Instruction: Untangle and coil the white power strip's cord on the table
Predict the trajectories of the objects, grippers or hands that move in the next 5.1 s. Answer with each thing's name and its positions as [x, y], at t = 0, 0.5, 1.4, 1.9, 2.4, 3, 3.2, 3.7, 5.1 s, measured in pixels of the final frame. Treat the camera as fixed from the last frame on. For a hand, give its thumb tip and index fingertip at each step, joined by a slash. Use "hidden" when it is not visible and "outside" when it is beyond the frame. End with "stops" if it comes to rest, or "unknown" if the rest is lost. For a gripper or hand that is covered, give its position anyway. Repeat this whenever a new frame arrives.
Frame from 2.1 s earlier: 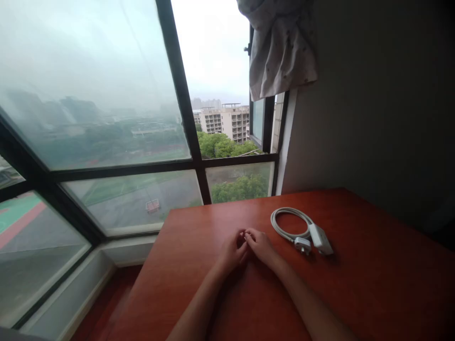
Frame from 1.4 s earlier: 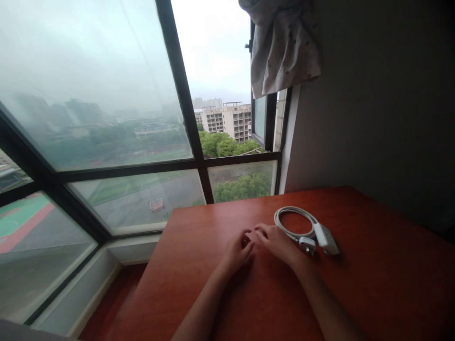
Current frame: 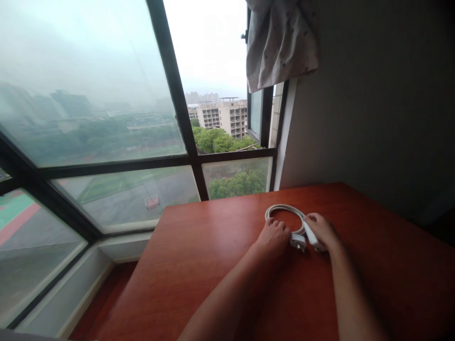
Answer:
white power strip with cord: [297, 228] [252, 237] [257, 223] [250, 226] [246, 227] [244, 234] [245, 234] [240, 234] [241, 235]
left hand: [285, 237]/[286, 236] [248, 253]/[245, 253] [222, 216]/[221, 227] [202, 213]/[204, 217] [202, 220]/[202, 222] [200, 219]/[202, 222] [204, 219]/[207, 223] [222, 228]/[224, 227] [220, 223]/[221, 234]
right hand: [305, 217]/[304, 220] [260, 229]/[259, 223] [289, 208]/[284, 209] [275, 210]/[272, 207] [260, 219]/[264, 208] [257, 223]/[257, 221] [257, 222]/[255, 223] [250, 228]/[251, 218] [253, 233]/[250, 221]

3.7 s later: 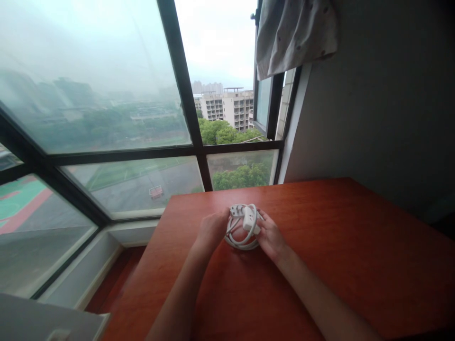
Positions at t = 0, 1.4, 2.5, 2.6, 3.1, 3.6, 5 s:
white power strip with cord: [245, 224] [246, 225] [246, 223] [246, 224] [244, 224] [260, 216] [261, 221]
left hand: [226, 218]/[228, 217] [224, 213]/[225, 223] [223, 214]/[225, 223] [223, 214]/[225, 223] [224, 214]/[227, 221] [198, 198]/[201, 201] [200, 216]/[203, 216]
right hand: [254, 218]/[255, 209] [257, 223]/[253, 212] [258, 228]/[255, 210] [257, 230]/[253, 209] [253, 228]/[250, 214] [295, 196]/[291, 195] [310, 204]/[311, 209]

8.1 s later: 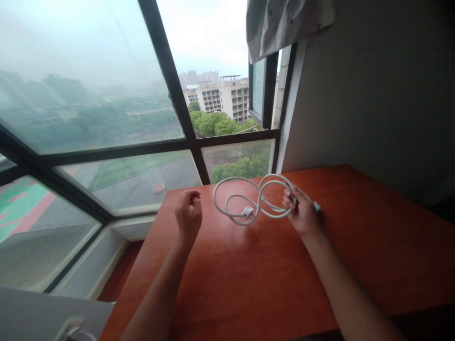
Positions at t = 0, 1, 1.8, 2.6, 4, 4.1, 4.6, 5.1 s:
white power strip with cord: [263, 199] [267, 201] [263, 205] [264, 205] [266, 201] [267, 201] [260, 202] [253, 209]
left hand: [204, 201]/[208, 198] [230, 212]/[228, 220] [181, 214]/[184, 215] [199, 201]/[200, 201] [239, 203]/[238, 203] [240, 204]/[240, 203] [263, 218]/[259, 207] [250, 211]/[249, 202]
right hand: [292, 189]/[291, 193] [286, 192]/[285, 193] [283, 193]/[281, 190] [295, 202]/[306, 200] [287, 205]/[284, 187] [286, 205]/[281, 187] [270, 205]/[266, 189] [271, 215]/[258, 209]

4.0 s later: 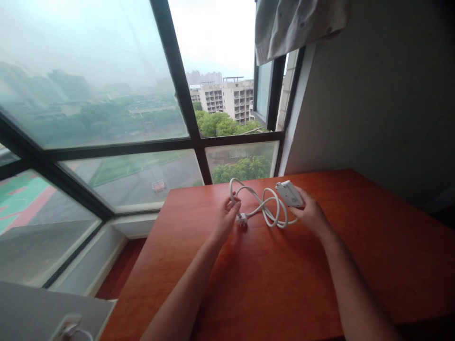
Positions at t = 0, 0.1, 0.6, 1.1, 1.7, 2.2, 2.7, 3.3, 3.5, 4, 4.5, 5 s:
white power strip with cord: [269, 202] [270, 203] [263, 203] [256, 210] [257, 214] [254, 216] [251, 221] stops
left hand: [242, 203]/[241, 203] [244, 204]/[243, 204] [267, 219]/[262, 208] [253, 211]/[252, 202] [266, 223]/[265, 207] [250, 226]/[254, 206] [233, 215]/[234, 212] [221, 190]/[223, 197] [240, 194]/[238, 198] [235, 199]/[233, 205] [242, 202]/[240, 203] [244, 214]/[245, 207]
right hand: [291, 207]/[287, 189] [289, 206]/[284, 189] [274, 206]/[269, 190] [274, 216]/[261, 210] [263, 214]/[255, 201] [266, 214]/[259, 203] [265, 221]/[252, 214] [265, 223]/[249, 215] [265, 222]/[253, 213] [268, 223]/[254, 213] [261, 222]/[246, 214] [261, 217]/[253, 204]

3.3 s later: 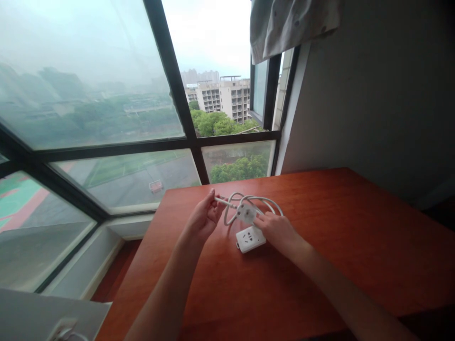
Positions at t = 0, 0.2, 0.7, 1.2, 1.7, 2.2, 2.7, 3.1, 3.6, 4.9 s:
white power strip with cord: [250, 223] [250, 223] [250, 221] [249, 222] [250, 221] [250, 221] [250, 220] [250, 222] [246, 215] [262, 201]
left hand: [217, 190]/[219, 197] [236, 194]/[234, 198] [232, 199]/[229, 205] [238, 202]/[237, 203] [240, 214]/[242, 207] [257, 212]/[261, 209] [254, 222]/[254, 227] [251, 226]/[240, 243] [215, 238]/[207, 248] [229, 211]/[232, 213]
right hand: [262, 223]/[245, 215] [262, 221]/[250, 213] [265, 222]/[251, 213] [257, 222]/[242, 214] [257, 216]/[250, 204] [259, 215]/[251, 205] [261, 211]/[261, 223] [263, 216]/[261, 219] [294, 216]/[288, 218] [285, 202]/[280, 198]

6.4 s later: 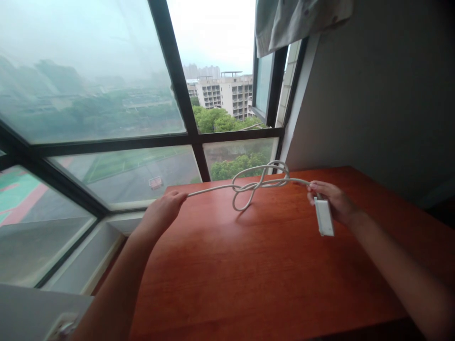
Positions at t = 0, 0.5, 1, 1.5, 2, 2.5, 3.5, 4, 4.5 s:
white power strip with cord: [267, 189] [263, 201] [256, 222] [252, 213] [246, 215] [246, 214] [245, 215] [251, 231] [251, 233]
left hand: [184, 201]/[188, 202] [195, 215]/[192, 223] [235, 219]/[232, 211] [222, 190]/[223, 188] [210, 186]/[207, 190] [211, 193]/[206, 196] [232, 203]/[226, 207] [232, 208]/[226, 214] [236, 200]/[234, 185]
right hand: [310, 186]/[310, 193] [287, 229]/[289, 235] [270, 243]/[271, 247] [267, 244]/[261, 241] [267, 244]/[261, 243] [265, 242]/[262, 243] [264, 246]/[261, 247] [263, 252]/[262, 243] [269, 261]/[260, 260]

